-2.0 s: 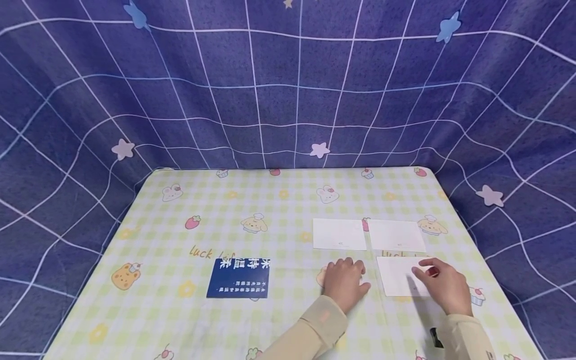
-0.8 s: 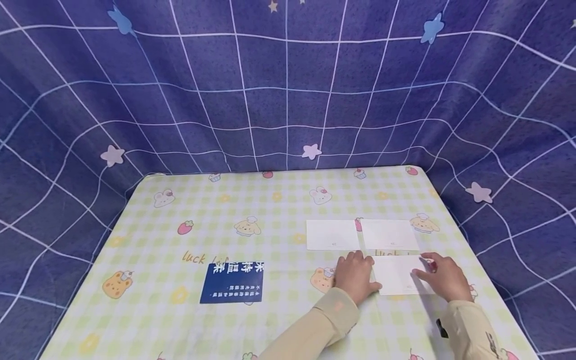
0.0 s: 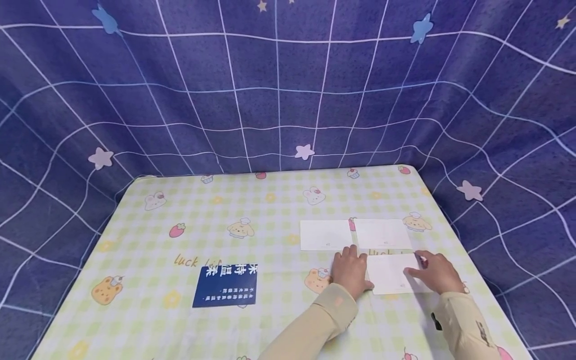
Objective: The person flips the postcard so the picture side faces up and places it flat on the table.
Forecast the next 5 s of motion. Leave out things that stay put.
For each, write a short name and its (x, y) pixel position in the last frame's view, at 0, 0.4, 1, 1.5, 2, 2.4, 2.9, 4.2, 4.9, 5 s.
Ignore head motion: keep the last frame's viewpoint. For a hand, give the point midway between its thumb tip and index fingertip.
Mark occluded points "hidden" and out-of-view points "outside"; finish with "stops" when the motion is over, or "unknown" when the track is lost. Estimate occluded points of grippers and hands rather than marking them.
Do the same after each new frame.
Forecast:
green postcard with white back: (394, 273) (395, 274) (396, 273) (402, 273) (401, 273) (401, 273) (402, 274) (388, 267) (372, 259) (369, 258)
left hand: (363, 272) (364, 273) (364, 270) (365, 270) (365, 271) (365, 273) (366, 275) (351, 271) (335, 264) (332, 263)
right hand: (406, 261) (407, 262) (408, 260) (418, 273) (421, 271) (422, 271) (421, 276) (408, 269) (391, 261) (389, 261)

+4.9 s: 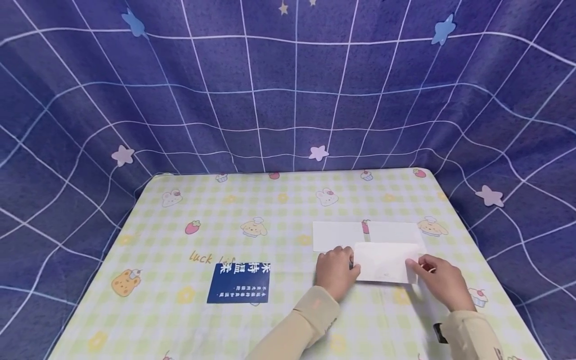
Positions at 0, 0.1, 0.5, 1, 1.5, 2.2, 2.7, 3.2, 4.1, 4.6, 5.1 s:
green postcard with white back: (386, 262) (383, 261) (377, 260) (370, 259) (363, 262) (348, 262) (335, 264) (331, 266) (331, 267) (331, 274) (333, 273)
left hand: (348, 266) (345, 265) (340, 264) (332, 264) (324, 265) (309, 267) (299, 269) (296, 271) stops
right hand: (406, 265) (404, 265) (398, 263) (391, 263) (383, 266) (369, 267) (357, 267) (352, 266) (362, 268) (356, 279) (351, 270)

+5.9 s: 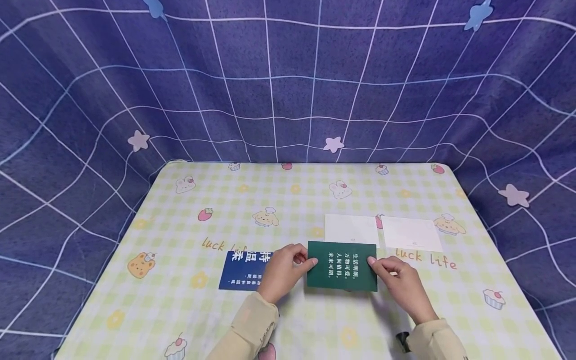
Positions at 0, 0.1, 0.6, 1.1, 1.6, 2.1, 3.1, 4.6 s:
green postcard with white back: (342, 266) (341, 265) (337, 265) (332, 268) (327, 272) (324, 274) (317, 276) (315, 277)
left hand: (307, 263) (307, 261) (303, 261) (297, 265) (293, 267) (290, 270) (284, 269) (284, 265)
right hand: (363, 265) (362, 265) (359, 265) (354, 270) (347, 274) (344, 275) (337, 277) (334, 275)

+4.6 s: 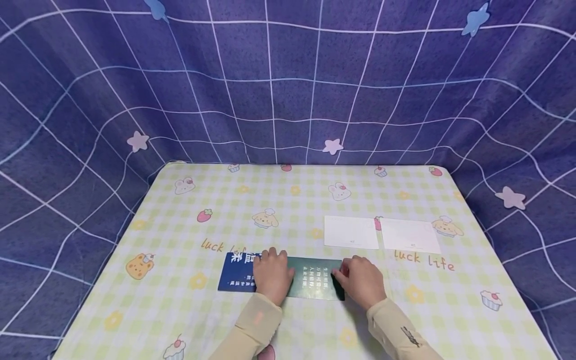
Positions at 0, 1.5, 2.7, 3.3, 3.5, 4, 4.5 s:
left hand: (283, 266) (301, 257) (307, 248) (311, 244) (313, 243) (316, 239) (318, 239)
right hand: (333, 276) (347, 259) (364, 248) (368, 242) (370, 242) stops

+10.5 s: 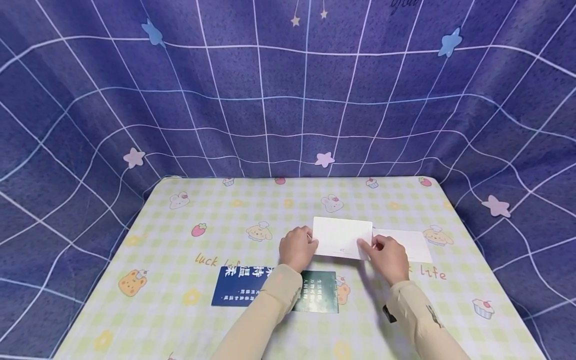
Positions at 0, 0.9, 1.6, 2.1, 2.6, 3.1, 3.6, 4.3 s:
red postcard with white back: (342, 238) (337, 241) (336, 244) (337, 249) (337, 252) (335, 254) (334, 251) (327, 249)
left hand: (308, 239) (302, 244) (300, 248) (301, 243) (302, 244) (300, 247) stops
right hand: (360, 247) (355, 250) (364, 243) (364, 254) (354, 253) (353, 250) (353, 249) (345, 247)

